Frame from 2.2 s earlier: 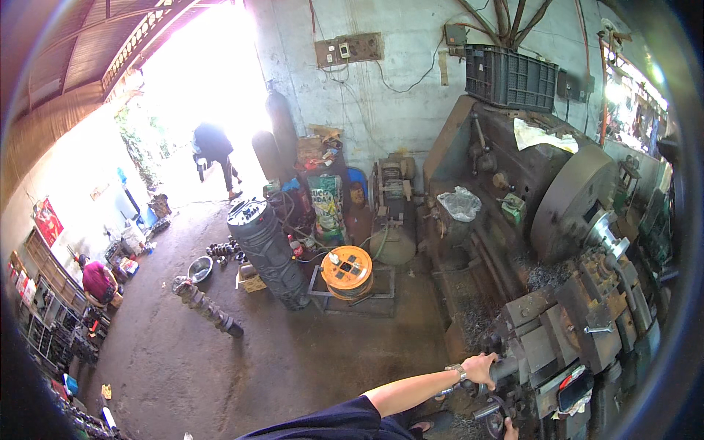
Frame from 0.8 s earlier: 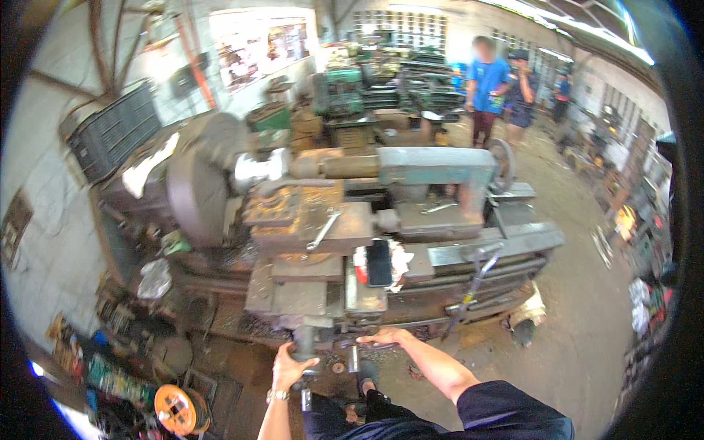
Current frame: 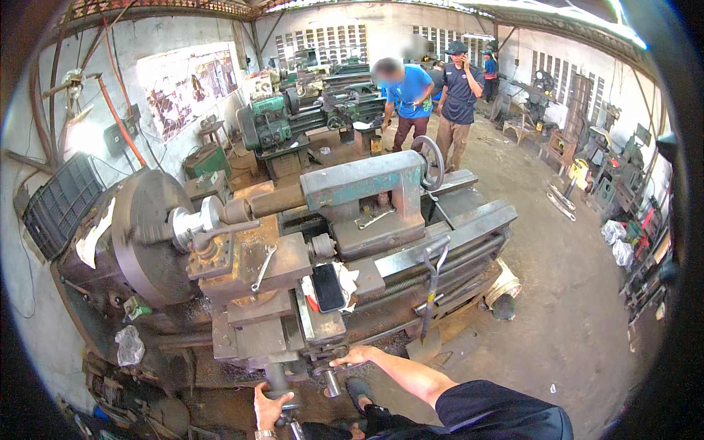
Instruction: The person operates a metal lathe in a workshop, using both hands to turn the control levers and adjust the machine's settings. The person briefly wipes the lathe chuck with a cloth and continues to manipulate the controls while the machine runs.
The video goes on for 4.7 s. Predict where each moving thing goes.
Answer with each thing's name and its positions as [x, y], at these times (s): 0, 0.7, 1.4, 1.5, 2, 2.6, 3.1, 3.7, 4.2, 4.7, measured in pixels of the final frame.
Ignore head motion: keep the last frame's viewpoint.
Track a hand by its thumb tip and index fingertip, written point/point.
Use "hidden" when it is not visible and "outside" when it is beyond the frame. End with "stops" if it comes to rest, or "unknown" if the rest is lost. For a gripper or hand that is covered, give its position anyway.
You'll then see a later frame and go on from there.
carriage handwheel with steel handle: [328, 366] [328, 365] [342, 359] [345, 356] [349, 351] [346, 353] [338, 363] stops
left hand: [292, 396]/[264, 386] [294, 396]/[264, 385] [302, 387]/[271, 380] [302, 385]/[270, 377] [302, 385]/[271, 376] [303, 385]/[273, 377] [299, 392]/[267, 382] stops
right hand: [331, 366]/[345, 364] [335, 365]/[346, 362] [347, 355]/[359, 347] [348, 352]/[355, 343] [355, 342]/[368, 334] [352, 347]/[358, 341] [350, 357]/[356, 356] [336, 365]/[344, 357] stops

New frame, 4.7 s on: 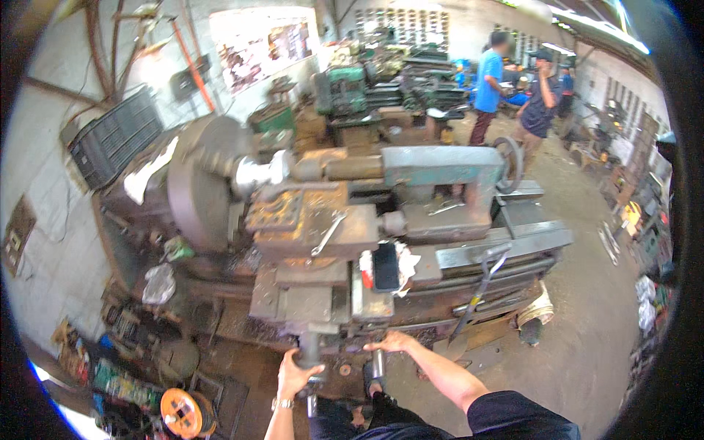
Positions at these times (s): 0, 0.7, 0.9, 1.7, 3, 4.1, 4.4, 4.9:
right hand: [367, 350]/[375, 335] [366, 350]/[383, 349] [366, 350]/[381, 348] [370, 348]/[383, 346] [368, 349]/[385, 344] [366, 350]/[386, 339] [368, 349]/[388, 344] [370, 350]/[382, 340]

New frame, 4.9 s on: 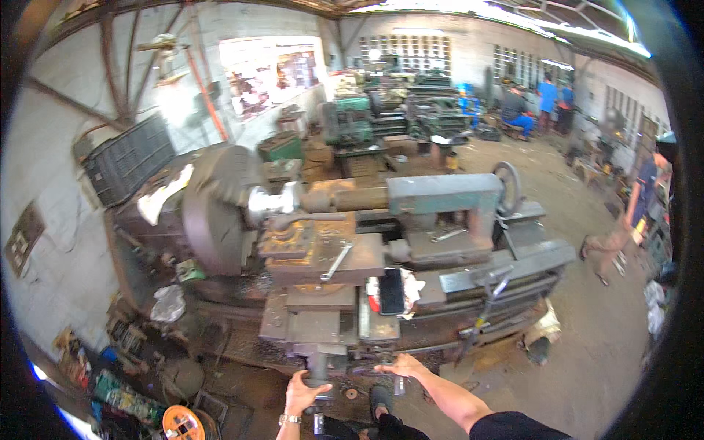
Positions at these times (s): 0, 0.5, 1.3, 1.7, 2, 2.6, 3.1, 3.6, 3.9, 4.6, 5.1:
right hand: [376, 371]/[388, 363] [375, 370]/[383, 363] [378, 370]/[396, 369] [381, 370]/[398, 367] [385, 369]/[401, 360] [390, 368]/[404, 367] [393, 369]/[402, 367] [397, 365]/[402, 366] [390, 366]/[402, 368] [373, 369]/[384, 362] [368, 368]/[384, 365]

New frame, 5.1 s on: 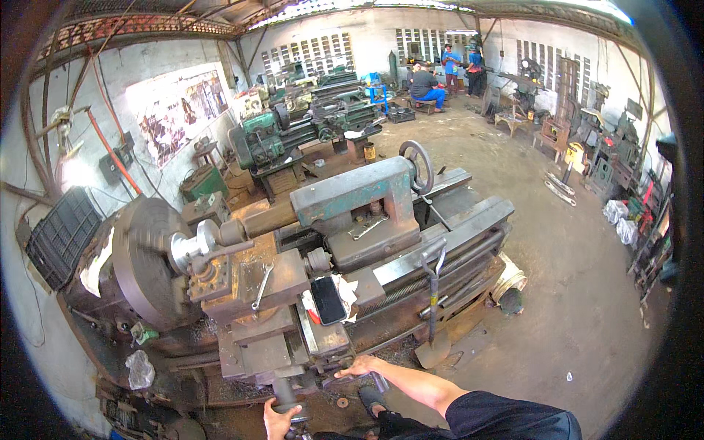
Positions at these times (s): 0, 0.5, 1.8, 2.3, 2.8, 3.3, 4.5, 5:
carriage handwheel with steel handle: [340, 376] [342, 374] [350, 373] [352, 373] [354, 371] [355, 372] [349, 373] [346, 374]
right hand: [335, 378]/[354, 369] [341, 377]/[360, 373] [352, 369]/[367, 371] [355, 367]/[368, 369] [347, 371]/[360, 364] stops

